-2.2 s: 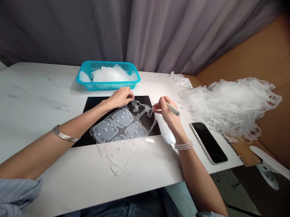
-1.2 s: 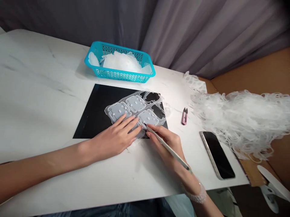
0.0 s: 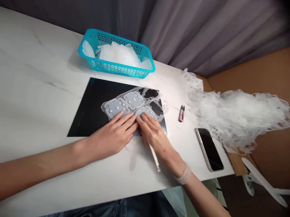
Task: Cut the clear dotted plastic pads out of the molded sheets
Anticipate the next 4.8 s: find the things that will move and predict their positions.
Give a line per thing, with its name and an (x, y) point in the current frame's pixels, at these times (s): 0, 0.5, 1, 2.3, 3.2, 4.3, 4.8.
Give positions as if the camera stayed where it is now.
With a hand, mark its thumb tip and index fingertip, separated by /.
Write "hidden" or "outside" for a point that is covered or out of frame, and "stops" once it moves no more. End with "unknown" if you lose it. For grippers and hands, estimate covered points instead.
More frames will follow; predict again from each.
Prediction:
white craft knife: (153, 152) (227, 136) (230, 174) (186, 109) (193, 109) (195, 109) (200, 131)
clear molded plastic sheet: (135, 108) (139, 113) stops
clear dotted plastic pad: (147, 113) (185, 112) (152, 128) (146, 119) (152, 117) (152, 113) (144, 114)
left hand: (131, 133)/(138, 123) (129, 132)/(139, 122) (157, 113)/(158, 121) (147, 105)/(154, 105) (151, 117)/(151, 107) (144, 116)/(144, 106) (137, 94)/(152, 107)
right hand: (142, 126)/(135, 118) (201, 114)/(203, 109) (223, 146)/(167, 120) (157, 115)/(157, 118) (163, 112)/(162, 116) (166, 110)/(165, 114) (174, 110)/(161, 113)

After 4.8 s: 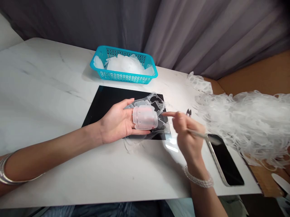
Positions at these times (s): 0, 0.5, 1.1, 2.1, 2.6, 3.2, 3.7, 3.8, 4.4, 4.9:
white craft knife: (202, 135) (225, 121) (218, 120) (150, 124) (145, 127) (141, 138) (209, 109) (214, 116) (209, 126) (154, 103)
clear molded plastic sheet: (146, 118) (146, 118) (146, 118) (146, 118) (146, 118) (146, 118) (136, 119) (137, 119) (144, 121) (143, 122)
clear dotted plastic pad: (145, 118) (146, 119) (139, 97) hidden hidden hidden hidden hidden hidden hidden
clear dotted plastic pad: (141, 103) (141, 103) (141, 103) (141, 103) (141, 103) (141, 103) (172, 103) (176, 105) (131, 129) (130, 116)
left hand: (138, 99)/(154, 111) (138, 100)/(155, 112) (137, 88)/(143, 86) (127, 135)/(130, 117) (126, 136)/(128, 118) (126, 136)/(127, 118) (125, 134)/(129, 117) (126, 134)/(129, 116) (142, 119)/(143, 118) (137, 107)/(135, 109)
right hand: (173, 113)/(161, 117) (196, 104)/(183, 116) (196, 104)/(180, 114) (133, 115)/(129, 116) (128, 116)/(125, 116) (131, 120)/(126, 114) (189, 100)/(184, 100) (194, 100)/(190, 99) (198, 100)/(157, 112) (157, 107)/(154, 111)

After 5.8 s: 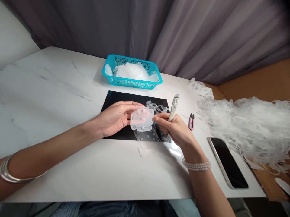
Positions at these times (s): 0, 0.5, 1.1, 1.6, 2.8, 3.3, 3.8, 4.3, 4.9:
white craft knife: (174, 108) (161, 133) (208, 116) (173, 114) (164, 139) (153, 148) (157, 155) (152, 155) (152, 154)
clear molded plastic sheet: (152, 127) (152, 127) (152, 127) (152, 126) (150, 115) (148, 113) stops
clear dotted plastic pad: (142, 119) (157, 107) (138, 116) hidden hidden hidden hidden hidden hidden
clear dotted plastic pad: (147, 136) (147, 136) (147, 136) (147, 135) (146, 125) (145, 120) stops
clear dotted plastic pad: hidden hidden hidden (139, 117) (138, 106) stops
left hand: (140, 107)/(146, 107) (137, 101)/(145, 108) (139, 104)/(149, 110) (146, 86)/(148, 68) (136, 139)/(140, 127) stops
right hand: (152, 117)/(153, 121) (156, 117)/(153, 118) (188, 104)/(174, 116) (169, 113)/(170, 121) (146, 125)/(142, 123) (141, 129)/(137, 128) (144, 134)/(140, 133) (142, 132)/(139, 128) (141, 131)/(138, 126)

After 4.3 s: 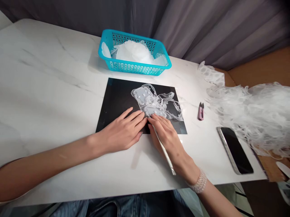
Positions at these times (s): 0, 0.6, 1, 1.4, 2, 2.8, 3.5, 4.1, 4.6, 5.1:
white craft knife: (164, 149) (164, 149) (160, 151) (268, 136) (268, 204) (203, 120) (204, 124) (195, 127) (180, 137) (220, 121)
clear molded plastic sheet: (156, 104) (156, 104) (156, 104) (168, 105) (175, 108) (172, 105) (173, 101) (173, 101) (173, 101) (177, 105)
clear dotted plastic pad: (155, 112) (155, 112) (155, 112) (207, 110) (154, 122) (137, 97) (150, 108) (148, 113) (155, 106) (133, 31)
clear dotted plastic pad: (142, 95) (142, 95) (142, 95) (142, 95) (142, 95) (163, 106) hidden hidden hidden (170, 106)
left hand: (142, 130)/(146, 119) (143, 130)/(146, 120) (141, 130)/(145, 118) (138, 128)/(148, 116) (167, 119)/(165, 121) (146, 95)/(149, 93) (154, 100)/(163, 103) (153, 102)/(161, 105) (151, 93)/(157, 102) (137, 47)/(140, 41)
right hand: (151, 125)/(147, 120) (150, 124)/(147, 119) (148, 124)/(139, 118) (237, 112)/(238, 107) (229, 153)/(173, 133) (186, 110)/(195, 116) (171, 109)/(189, 113) (165, 110)/(182, 117) (163, 113)/(176, 126) (211, 94)/(200, 105)

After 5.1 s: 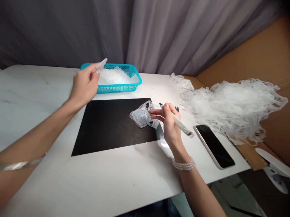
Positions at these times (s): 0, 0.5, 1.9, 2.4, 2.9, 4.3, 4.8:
white craft knife: (178, 122) (163, 144) (167, 113) (151, 134) (152, 151) (167, 146) (163, 119)
clear molded plastic sheet: (146, 115) (147, 117) (140, 135) (139, 138) stops
clear dotted plastic pad: (140, 116) (143, 119) (132, 119) (129, 119) (129, 119) (124, 116) (125, 119)
left hand: (104, 77)/(108, 71) (137, 113)/(135, 110) (128, 134)/(131, 128) (128, 137)/(130, 127) (128, 138)/(130, 129) (129, 102)/(138, 116) (133, 115)/(134, 119)
right hand: (165, 102)/(163, 112) (155, 133)/(157, 138) (156, 103)/(151, 105) (136, 128)/(130, 126) (136, 133)/(131, 133) (146, 124)/(131, 115) (139, 114)/(151, 114)

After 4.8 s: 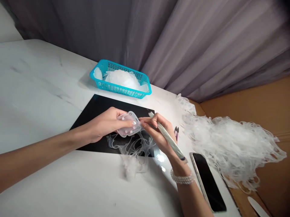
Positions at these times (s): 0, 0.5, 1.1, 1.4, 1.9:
white craft knife: (168, 137) (179, 131) (176, 137) (157, 156) (196, 146)
clear molded plastic sheet: (134, 149) (140, 142) (139, 150) stops
clear dotted plastic pad: (129, 124) (124, 113) (134, 122) (138, 123) (134, 119)
left hand: (137, 123)/(136, 127) (130, 107)/(131, 111) (129, 107)/(137, 114) (128, 104)/(138, 117) (131, 112)/(138, 113)
right hand: (143, 123)/(156, 128) (165, 118)/(173, 125) (151, 120)/(164, 127) (141, 129)/(153, 141) (179, 116)/(185, 130)

